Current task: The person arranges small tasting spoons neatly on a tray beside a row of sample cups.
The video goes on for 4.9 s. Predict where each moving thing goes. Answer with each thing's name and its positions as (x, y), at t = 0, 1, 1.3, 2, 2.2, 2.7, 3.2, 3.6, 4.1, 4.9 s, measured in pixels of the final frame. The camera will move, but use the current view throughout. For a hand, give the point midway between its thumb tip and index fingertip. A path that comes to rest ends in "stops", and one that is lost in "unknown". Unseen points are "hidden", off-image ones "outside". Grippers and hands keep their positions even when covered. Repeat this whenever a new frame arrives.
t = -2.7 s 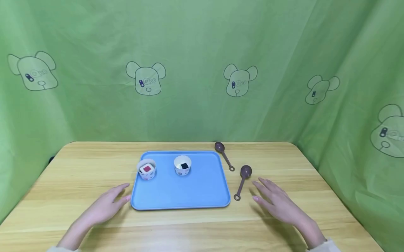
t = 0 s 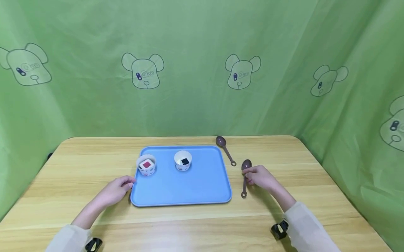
brown plastic spoon: (245, 177) (243, 166) (240, 164) (234, 164) (233, 164) (228, 162) (223, 160) (217, 156) (208, 155) (203, 157)
right hand: (254, 173) (253, 161) (250, 159) (244, 159) (243, 159) (238, 157) (233, 155) (227, 152) (218, 152) (213, 153)

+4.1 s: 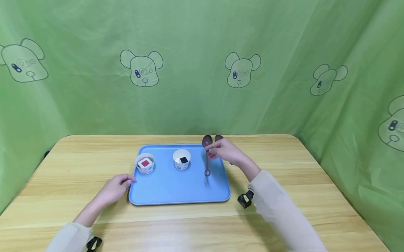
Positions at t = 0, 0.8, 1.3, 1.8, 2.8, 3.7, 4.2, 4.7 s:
brown plastic spoon: (207, 154) (202, 156) (187, 154) (167, 159) (161, 173) stops
right hand: (217, 150) (212, 152) (197, 150) (177, 154) (170, 166) (170, 167) (172, 167) (178, 157)

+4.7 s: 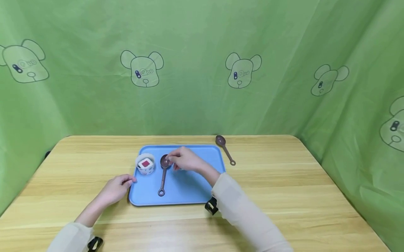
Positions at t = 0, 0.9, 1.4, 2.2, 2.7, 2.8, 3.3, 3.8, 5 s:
right hand: (179, 158) (212, 141) (232, 139) (239, 149) (238, 150) (238, 151) (238, 153) (239, 153) (231, 153)

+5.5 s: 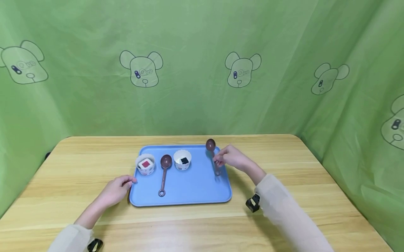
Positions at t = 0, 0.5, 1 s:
brown plastic spoon: (213, 156) (209, 162) (204, 165)
right hand: (226, 159) (220, 163) (216, 166)

